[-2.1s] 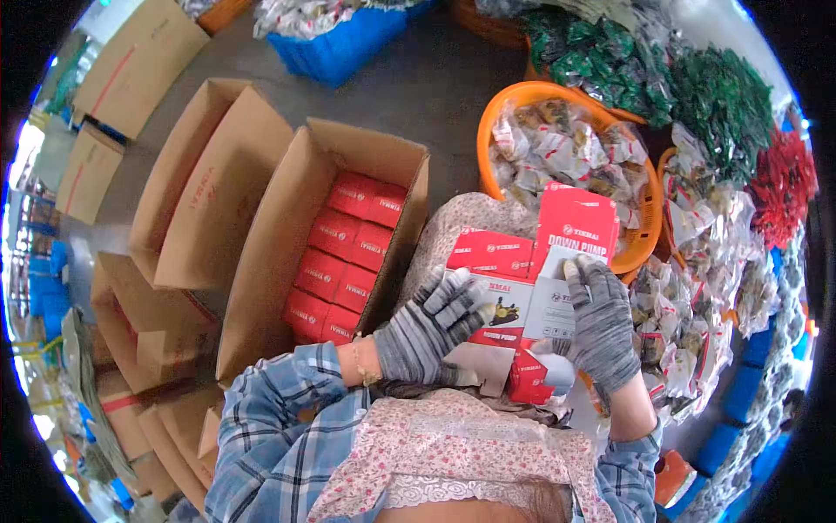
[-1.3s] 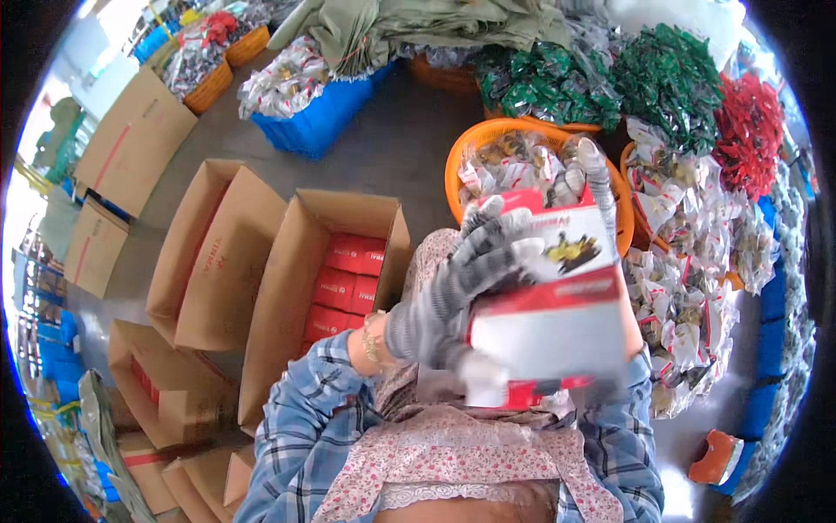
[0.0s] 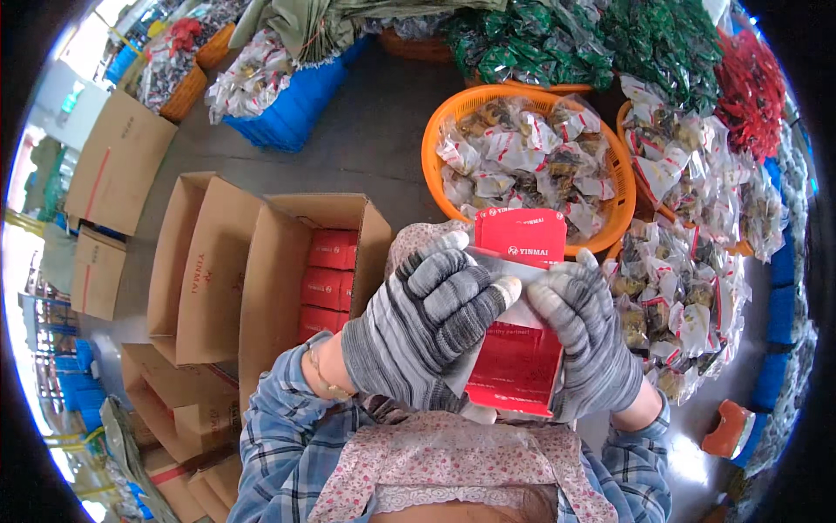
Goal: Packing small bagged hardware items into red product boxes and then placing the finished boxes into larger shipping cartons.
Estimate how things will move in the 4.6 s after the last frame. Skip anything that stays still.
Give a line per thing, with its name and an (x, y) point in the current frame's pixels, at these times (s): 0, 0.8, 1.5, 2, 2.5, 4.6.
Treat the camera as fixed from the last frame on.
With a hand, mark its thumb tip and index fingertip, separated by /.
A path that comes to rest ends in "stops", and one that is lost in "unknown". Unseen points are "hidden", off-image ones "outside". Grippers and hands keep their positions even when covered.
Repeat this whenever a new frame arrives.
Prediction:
red and white product box: (509, 333) (507, 312) (501, 339) (512, 326) (433, 282) (452, 334)
left hand: (486, 387)/(507, 300) (489, 344)/(517, 298) (461, 326)/(458, 241) (446, 418)/(476, 372) (417, 337)/(401, 237) (436, 372)/(423, 302)
right hand: (533, 399)/(533, 301) (509, 363)/(518, 312) (518, 359)/(515, 341) (570, 328)/(538, 260) (543, 242)/(529, 181) (577, 260)/(618, 223)

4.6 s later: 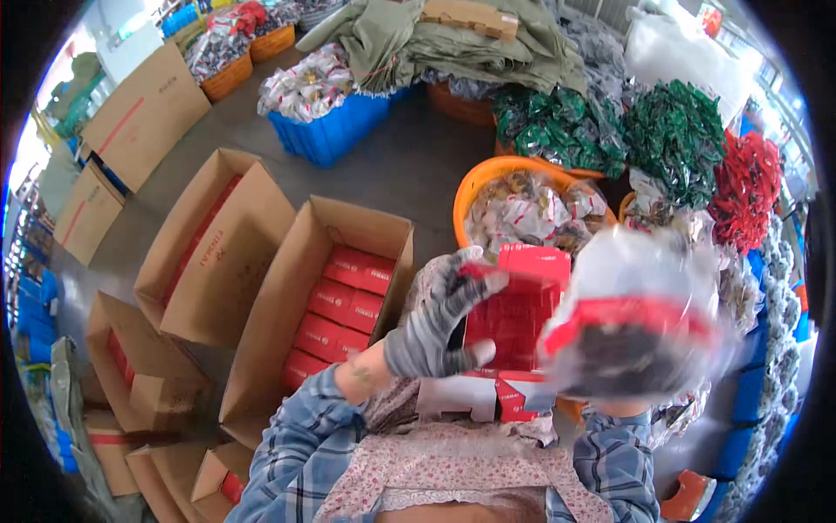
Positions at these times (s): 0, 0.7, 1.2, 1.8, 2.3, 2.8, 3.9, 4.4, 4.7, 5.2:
red and white product box: (509, 320) (499, 306) (524, 293) (510, 325) (511, 316) (504, 330) (299, 401) (302, 400) (298, 399) (279, 420)
red and white product box: (503, 386) (503, 386) (503, 386) (503, 386) (503, 386) (503, 386) (503, 386) (503, 386) (503, 386) (492, 371)
hardware part in clear plastic bag: (634, 320) (493, 320) (484, 339) hidden hidden hidden hidden hidden hidden hidden
left hand: (482, 359)/(499, 288) (471, 354)/(465, 267) (486, 324)/(475, 270) (470, 371)/(497, 287) (471, 356)/(495, 285) (475, 349)/(494, 295) (306, 415)/(324, 398) (314, 409)/(304, 393) (311, 397)/(292, 387) (491, 383)/(489, 340)
right hand: (608, 265)/(635, 238) (536, 347)/(526, 285) (518, 344)/(536, 261) (546, 361)/(522, 282) (527, 374)/(515, 287) (516, 388)/(512, 304) (607, 299)/(611, 270) (613, 328)/(616, 304) (601, 333)/(601, 310) unknown

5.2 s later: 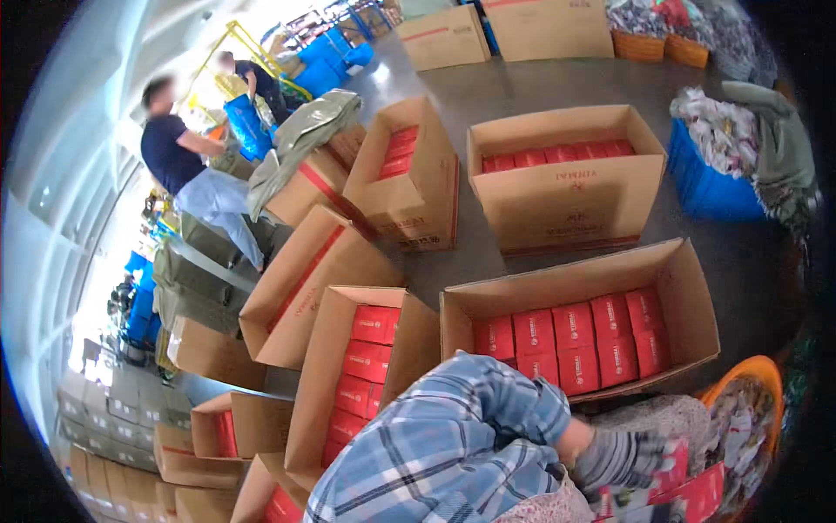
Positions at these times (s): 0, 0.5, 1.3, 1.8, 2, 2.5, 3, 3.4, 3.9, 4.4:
red and white product box: (660, 490) (681, 514) hidden hidden hidden hidden hidden hidden (730, 441) hidden
hardware part in clear plastic bag: hidden hidden hidden hidden hidden hidden hidden hidden (712, 488) (732, 460)
left hand: (606, 489)/(649, 465) outside/(708, 500) (759, 440)/(760, 451) (683, 491)/(711, 490) (683, 492)/(724, 488) (685, 492)/(710, 481) (724, 465)/(743, 448) unknown

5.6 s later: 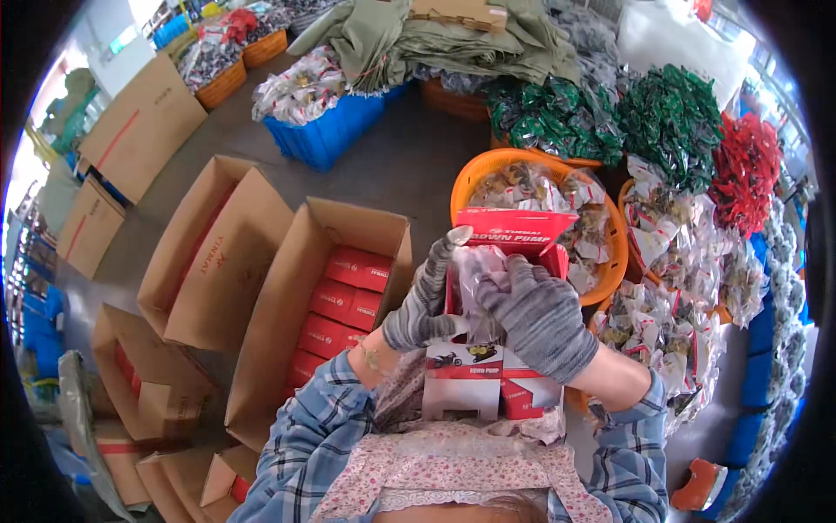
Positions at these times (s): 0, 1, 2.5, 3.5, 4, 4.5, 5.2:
red and white product box: (509, 275) (518, 302) (379, 302) (351, 417) (350, 407) hidden hidden
red and white product box: (496, 373) (496, 373) (496, 373) (496, 373) (496, 373) (510, 353) (592, 306)
left hand: (461, 319)/(465, 231) (496, 311)/(480, 258) (405, 363)/(337, 274) (362, 425)/(375, 410) (353, 408)/(360, 388) (459, 399)/(468, 346) (527, 396)/(572, 294)
right hand: (498, 308)/(486, 271) (525, 323)/(536, 251) (607, 284)/(613, 260) (630, 331)/(625, 322) (563, 330)/(572, 288) (517, 336)/(543, 320) (600, 304)/(606, 272)

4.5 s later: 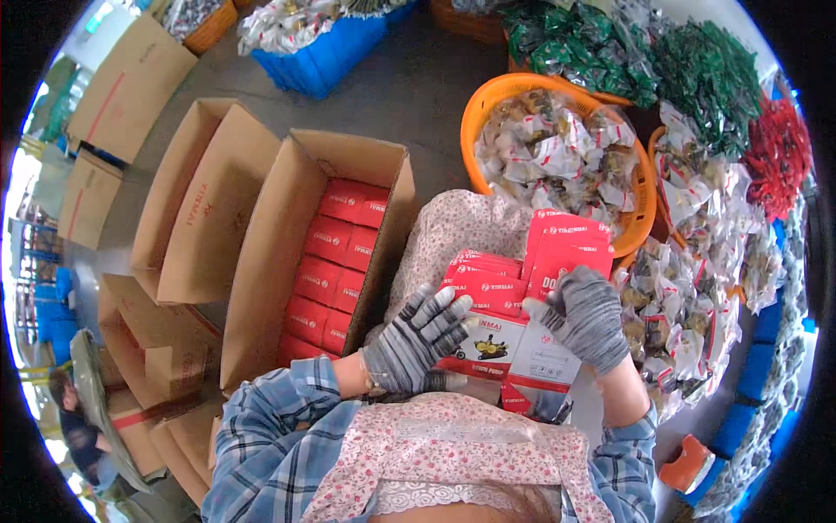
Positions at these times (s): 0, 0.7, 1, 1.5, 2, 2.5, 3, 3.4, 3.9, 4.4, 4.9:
red and white product box: (522, 333) (631, 315) (615, 343) (565, 328) (547, 332) (545, 324) (576, 339) (519, 336) (511, 242) (491, 219) (518, 272)
hardware part in clear plastic bag: hidden hidden hidden hidden hidden hidden hidden hidden (608, 128) (603, 138) (680, 245)
left hand: (460, 381)/(475, 321) (539, 431)/(628, 326) (382, 204)/(535, 228) (518, 387)/(563, 341) (532, 358)/(568, 296) (523, 361)/(535, 326) (508, 381)/(533, 275) (479, 375)/(500, 285) (492, 275)/(461, 192) (419, 197)/(446, 187) (485, 310)/(473, 210)
right hand: (532, 313)/(564, 297) (639, 303)/(652, 262) (686, 381)/(706, 276) (569, 409)/(591, 333) (547, 384)/(563, 305) (544, 372)/(554, 338) (650, 376)/(635, 274) (611, 328)/(616, 271) (569, 131)/(590, 115) (595, 132)/(594, 128) (667, 275)/(670, 203)

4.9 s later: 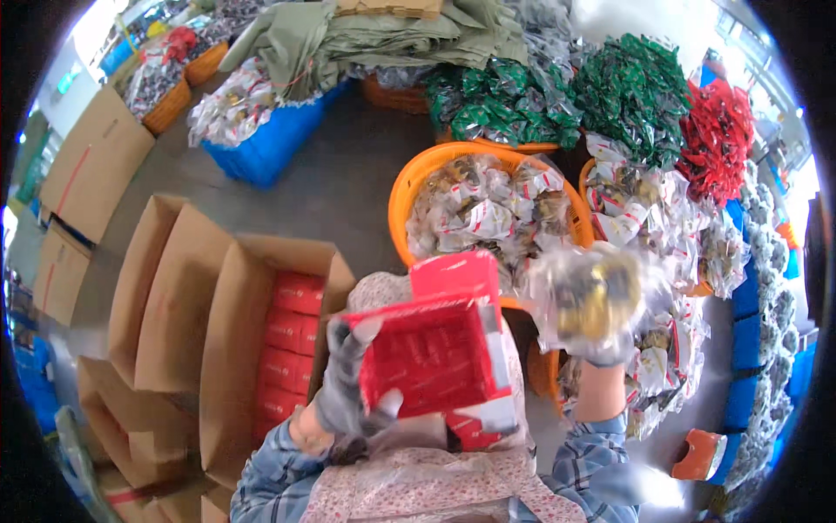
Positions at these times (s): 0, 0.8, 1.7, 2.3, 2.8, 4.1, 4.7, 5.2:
red and white product box: (425, 360) (405, 412) (431, 395) (436, 404) (245, 432) (251, 448) hidden hidden
red and white product box: (464, 425) (464, 425) (464, 425) (464, 425) (464, 425) (458, 397) (512, 373) (460, 393)
hardware part in clear plastic bag: (590, 298) (415, 402) hidden hidden hidden hidden hidden hidden
left hand: (401, 395)/(374, 315) (419, 429)/(396, 368) (422, 435)/(424, 366) (436, 425)/(438, 367) (327, 444)/(251, 359) (402, 445)/(404, 392) (449, 502)/(489, 433) (420, 465)/(430, 388)
right hand: (570, 336)/(571, 262) (441, 417)/(435, 364) (475, 427)/(444, 360) (472, 400)/(447, 361) (583, 390)/(598, 328) (461, 378)/(482, 357) (534, 372)/(530, 344) (494, 475)/(495, 378)

